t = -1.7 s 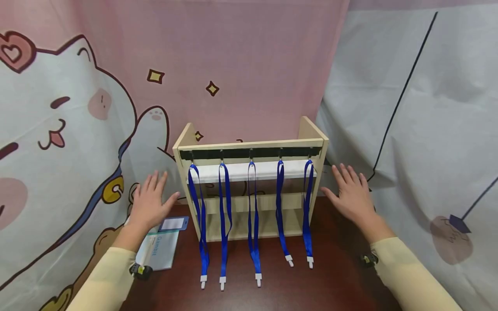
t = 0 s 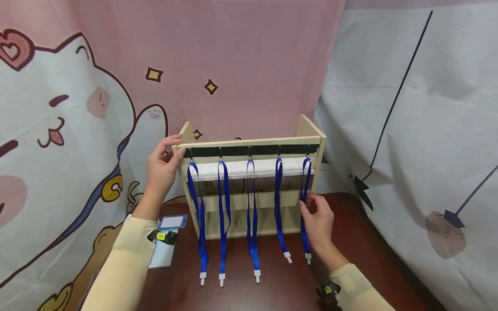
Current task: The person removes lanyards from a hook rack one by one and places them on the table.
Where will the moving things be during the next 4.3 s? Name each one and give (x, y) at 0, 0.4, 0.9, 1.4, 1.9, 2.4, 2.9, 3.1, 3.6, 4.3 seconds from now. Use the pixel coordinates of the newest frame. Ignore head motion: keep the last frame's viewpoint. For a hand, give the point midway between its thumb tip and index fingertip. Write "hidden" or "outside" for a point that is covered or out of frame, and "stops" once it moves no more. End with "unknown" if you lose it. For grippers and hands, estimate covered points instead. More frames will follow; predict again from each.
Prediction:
blue lanyard with white clip: (303, 203) (304, 203) (304, 201) (309, 192) (318, 180) (327, 181) (332, 175) (328, 171) (323, 171) (321, 178)
right hand: (309, 200) (306, 201) (309, 201) (317, 190) (329, 169) (339, 158) (342, 150) (340, 148) (336, 149) (334, 159)

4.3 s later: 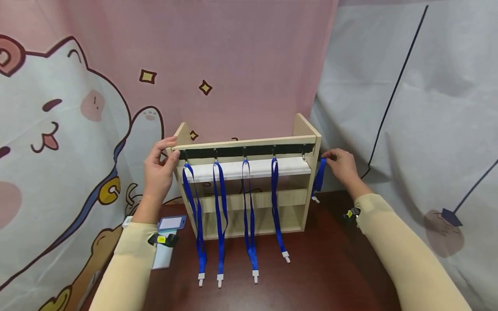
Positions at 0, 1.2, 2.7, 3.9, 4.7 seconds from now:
blue lanyard with white clip: (319, 177) (320, 200) (318, 205) hidden (319, 208)
right hand: (331, 158) (331, 186) (328, 194) (304, 196) (277, 192)

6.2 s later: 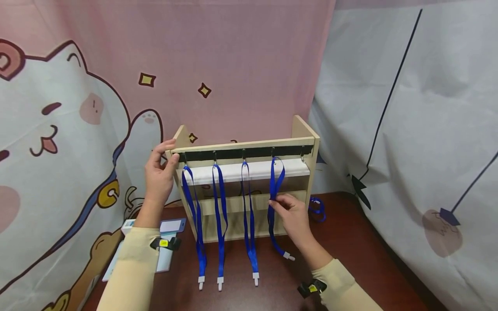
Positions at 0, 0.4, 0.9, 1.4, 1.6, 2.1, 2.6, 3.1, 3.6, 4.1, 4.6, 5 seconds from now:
blue lanyard with white clip: (272, 204) (281, 194) (286, 192) (299, 203) (315, 202) (336, 192) (345, 182) (345, 176) (344, 184) (338, 199) (336, 210) (335, 214)
right hand: (275, 202) (286, 192) (295, 182) (311, 178) (322, 173) (347, 164) (358, 158) (358, 155) (355, 165) (346, 184) (345, 197) (343, 203)

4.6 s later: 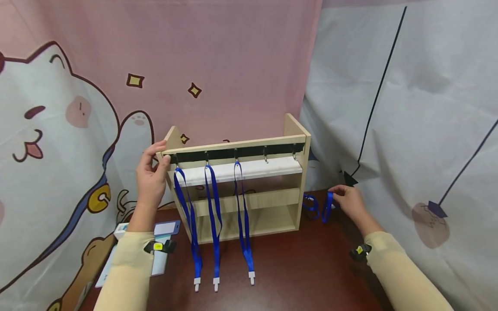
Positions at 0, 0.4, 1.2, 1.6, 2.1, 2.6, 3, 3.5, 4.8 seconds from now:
blue lanyard with white clip: (328, 206) (328, 210) (327, 214) (327, 215) (321, 215) stops
right hand: (337, 193) (336, 199) (335, 208) (337, 209) (338, 201) (321, 197) (275, 207) (249, 208) (244, 208)

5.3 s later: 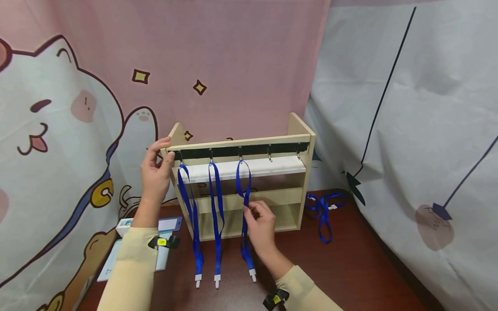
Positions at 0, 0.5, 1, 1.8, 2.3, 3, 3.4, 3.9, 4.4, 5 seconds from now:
blue lanyard with white clip: (246, 209) (252, 199) (256, 184) (265, 198) (305, 204) (345, 205) (354, 203) (354, 199) (349, 209) (346, 223)
right hand: (249, 207) (256, 194) (264, 175) (279, 171) (315, 175) (360, 177) (371, 178) (372, 177) (364, 192) (359, 212)

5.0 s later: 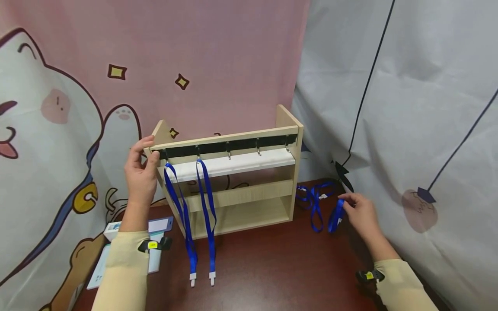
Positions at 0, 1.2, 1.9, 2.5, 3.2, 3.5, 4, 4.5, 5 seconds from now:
blue lanyard with white clip: (210, 219) (210, 219) (210, 219) (210, 219) (210, 219) (210, 219) (204, 215) (205, 211) (209, 205)
right hand: (349, 200) (345, 219) (345, 217) (316, 203) (235, 213) (218, 212) (204, 212) (207, 210) (213, 203)

